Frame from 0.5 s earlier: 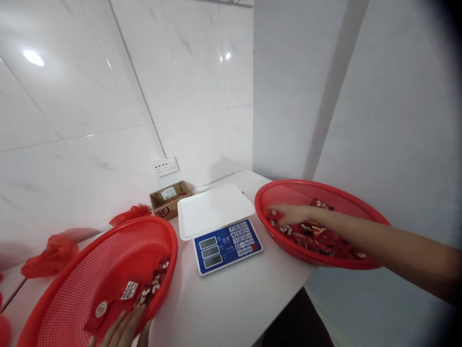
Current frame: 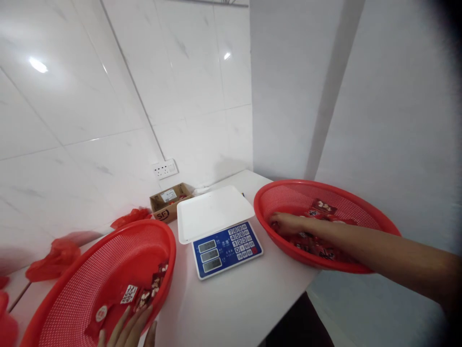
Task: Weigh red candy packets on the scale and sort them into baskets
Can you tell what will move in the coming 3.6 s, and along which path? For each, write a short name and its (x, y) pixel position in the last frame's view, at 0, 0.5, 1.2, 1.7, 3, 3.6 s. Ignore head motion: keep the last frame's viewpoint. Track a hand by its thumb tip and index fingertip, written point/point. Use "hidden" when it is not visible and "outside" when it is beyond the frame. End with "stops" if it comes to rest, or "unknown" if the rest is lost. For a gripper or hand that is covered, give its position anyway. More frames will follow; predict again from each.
bunch of small red and orange candy packets: (275, 225) (263, 190) (201, 211) stops
right hand: (280, 234)/(271, 231) (262, 194)/(259, 192) (207, 203)/(204, 198) (215, 212)/(207, 208) (291, 238)/(284, 237) unknown

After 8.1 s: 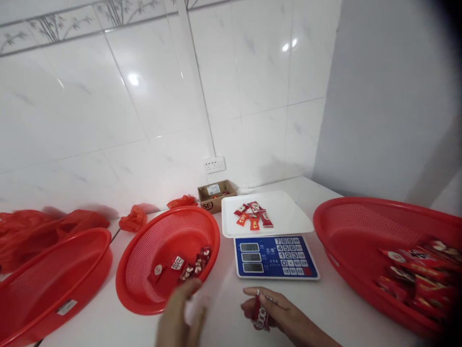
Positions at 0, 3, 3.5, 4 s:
bunch of small red and orange candy packets: (253, 216) (253, 216) (247, 216) (243, 212)
red candy packet with checkered edge: (260, 313) (248, 308) (220, 315) (219, 319)
right hand: (260, 293)/(243, 293) (254, 304)/(231, 292) (239, 216)/(244, 203) (241, 213)/(241, 210)

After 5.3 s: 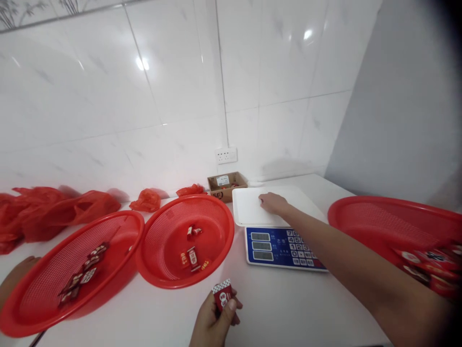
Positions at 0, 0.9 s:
red candy packet with checkered edge: (224, 296) (234, 296)
left hand: (233, 298)/(234, 294) (245, 298)/(245, 295)
right hand: (261, 204)/(259, 201) (242, 215)/(236, 213)

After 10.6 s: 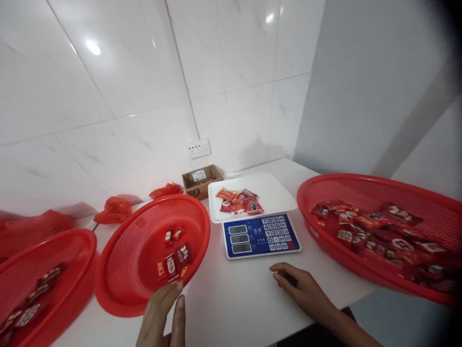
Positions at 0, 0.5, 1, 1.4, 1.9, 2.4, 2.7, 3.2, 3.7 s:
round red plastic basket: (153, 254) (154, 254) (154, 256) (153, 263) (149, 263) (142, 245) stops
left hand: (181, 301)/(181, 289) (190, 289)/(190, 276) (187, 287)/(183, 271) (146, 295)/(145, 284) (124, 293)/(122, 287) (127, 268)/(129, 266) (138, 263)/(141, 257) (152, 267)/(150, 259) (153, 264)/(151, 258)

